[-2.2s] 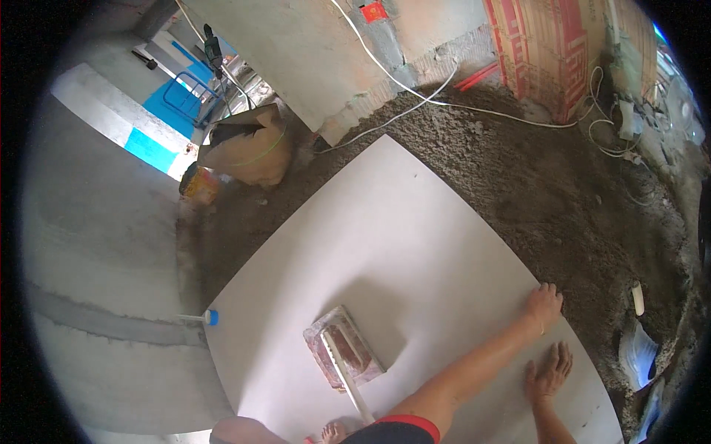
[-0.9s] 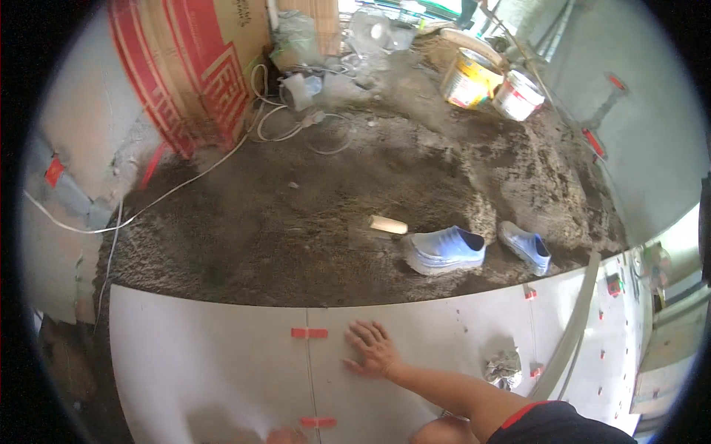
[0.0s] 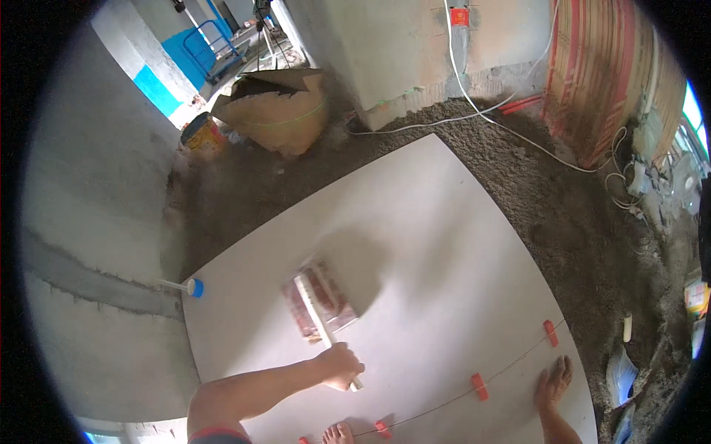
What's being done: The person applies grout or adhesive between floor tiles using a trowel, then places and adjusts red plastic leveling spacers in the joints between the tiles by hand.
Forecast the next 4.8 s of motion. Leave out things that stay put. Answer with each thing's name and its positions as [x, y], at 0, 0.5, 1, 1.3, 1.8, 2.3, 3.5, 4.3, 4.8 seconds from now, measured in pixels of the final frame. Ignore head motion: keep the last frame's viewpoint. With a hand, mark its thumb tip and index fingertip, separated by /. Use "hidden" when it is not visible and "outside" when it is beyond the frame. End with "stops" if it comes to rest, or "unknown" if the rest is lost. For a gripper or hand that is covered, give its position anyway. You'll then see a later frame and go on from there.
rubber tile beater with white handle: [318, 304] [233, 354] stops
left hand: [343, 383]/[345, 375] [306, 400]/[303, 383] outside outside [137, 434]/outside [106, 337]/[117, 349] [119, 294]/[127, 293] [133, 318]/[139, 320] [126, 307]/[134, 307]
right hand: [546, 373]/[563, 358] [514, 413]/[526, 406] outside unknown

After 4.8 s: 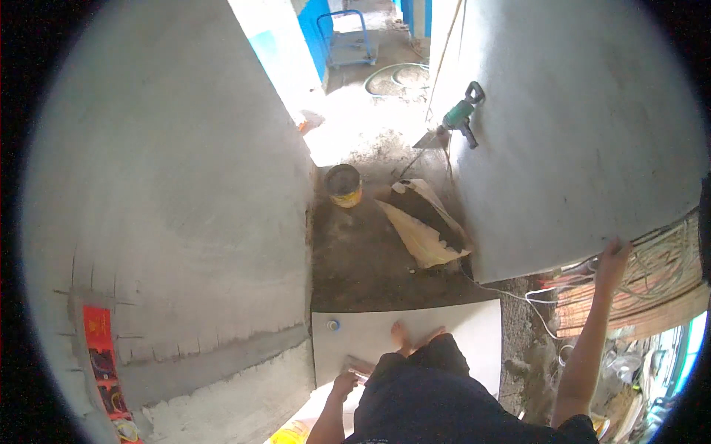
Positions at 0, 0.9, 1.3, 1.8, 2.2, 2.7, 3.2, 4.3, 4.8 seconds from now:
left hand: [363, 379]/[363, 376] [352, 369]/[353, 368] [351, 362]/[352, 362] [348, 360]/[349, 361] [347, 360]/[349, 358] [352, 356]/[354, 357] [350, 354]/[353, 350] [350, 360]/[351, 356] [345, 354]/[345, 354]
right hand: [618, 240]/[626, 239] [616, 239]/[620, 244] [614, 243]/[621, 245] [614, 243]/[623, 249] [614, 244]/[622, 250] [613, 244]/[621, 250] [614, 245]/[623, 249] [610, 246]/[623, 243] [594, 239]/[602, 235]

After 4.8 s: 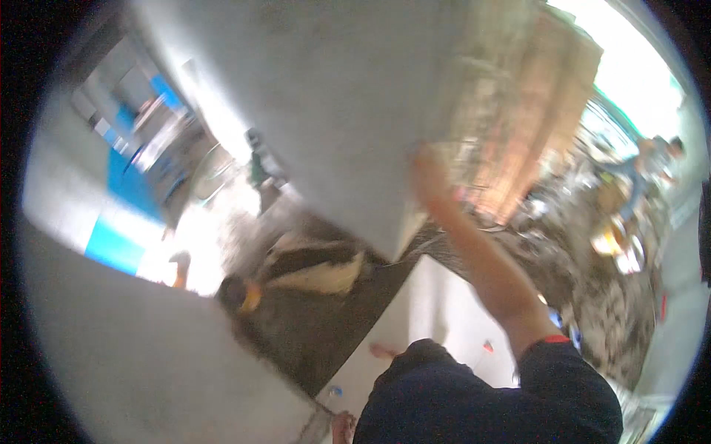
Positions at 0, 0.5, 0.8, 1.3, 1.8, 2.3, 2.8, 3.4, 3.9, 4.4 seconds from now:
left hand: [352, 409]/[353, 409] [348, 388]/[349, 388] [373, 372]/[374, 374] [435, 338]/[433, 342] [423, 325]/[420, 330] [361, 342]/[360, 348] [365, 372]/[361, 373] [407, 363]/[405, 360] [396, 383]/[390, 373] [371, 366]/[368, 361]
right hand: [419, 163]/[426, 151] [463, 368]/[467, 367] [514, 373]/[513, 379] [487, 384]/[484, 390] [490, 377]/[486, 381] [488, 381]/[486, 384] [502, 343]/[502, 344] [510, 287]/[511, 287] [515, 301]/[514, 299] [524, 346]/[522, 349]

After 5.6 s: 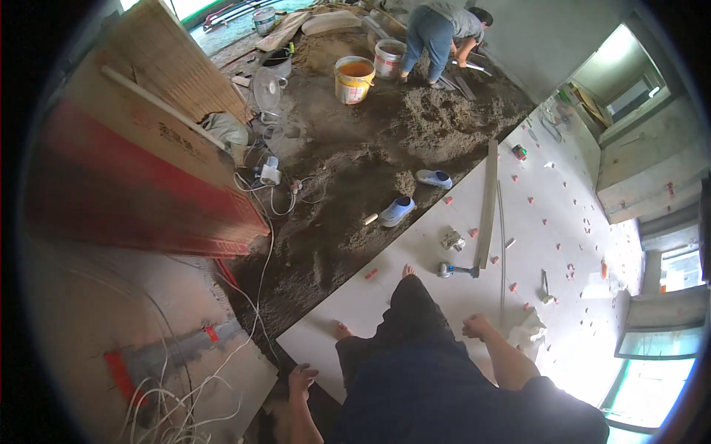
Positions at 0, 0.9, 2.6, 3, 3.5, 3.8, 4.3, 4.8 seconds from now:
blue and white slip-on shoe: [434, 179] [422, 176] [357, 197] [320, 347] [303, 419] [315, 429] stops
blue and white slip-on shoe: [397, 211] [397, 211] [366, 224] [338, 372] [324, 437] outside stops
left hand: [314, 373]/[310, 368] [433, 359]/[437, 366] [403, 371]/[406, 370] [448, 362]/[450, 357] [377, 367]/[379, 366] [393, 360]/[395, 355] [392, 392]/[392, 384] [401, 427]/[402, 420]
right hand: [459, 321]/[462, 324] [433, 183]/[440, 179] [399, 252]/[396, 244] [333, 350]/[330, 345] [312, 427]/[314, 425] [314, 406]/[313, 401] [287, 384]/[285, 379] [301, 435]/[300, 427]

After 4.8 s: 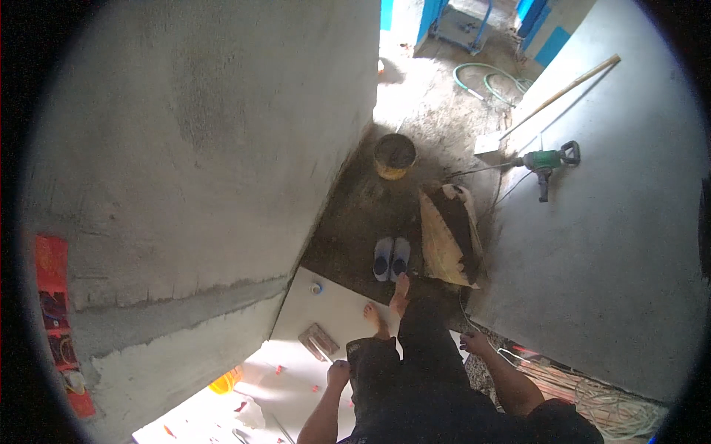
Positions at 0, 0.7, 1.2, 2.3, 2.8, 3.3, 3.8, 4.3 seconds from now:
green electric mixer drill: [542, 161] [542, 161] [542, 161] [542, 161] [542, 161] [544, 166] [532, 161] [569, 143]
left hand: [345, 364]/[345, 366] [320, 304]/[323, 306] [336, 230]/[336, 234] [454, 156]/[455, 157] [541, 158]/[541, 160] [566, 157]/[566, 159] [541, 149]/[538, 145] [559, 117]/[558, 116]
right hand: [458, 333]/[458, 335] [475, 258]/[475, 265] [541, 231]/[542, 232] [687, 262]/[692, 270] [686, 258]/[691, 266] unknown

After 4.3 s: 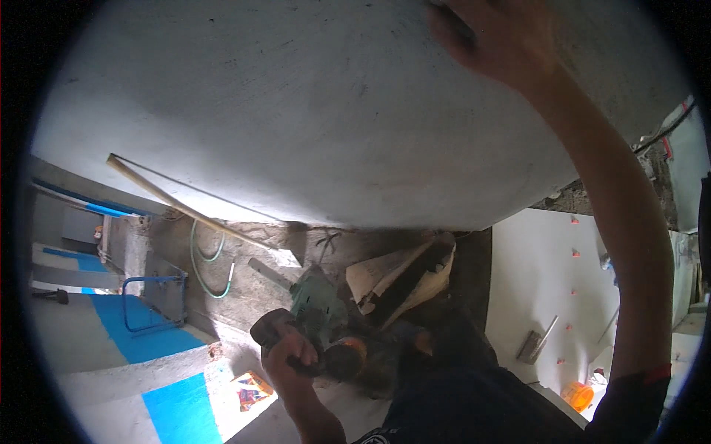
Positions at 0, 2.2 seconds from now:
green electric mixer drill: [317, 307] [590, 268]
left hand: [292, 339]/[290, 338] [636, 320]/[632, 310]
right hand: [443, 18]/[452, 3] [533, 309]/[536, 301]

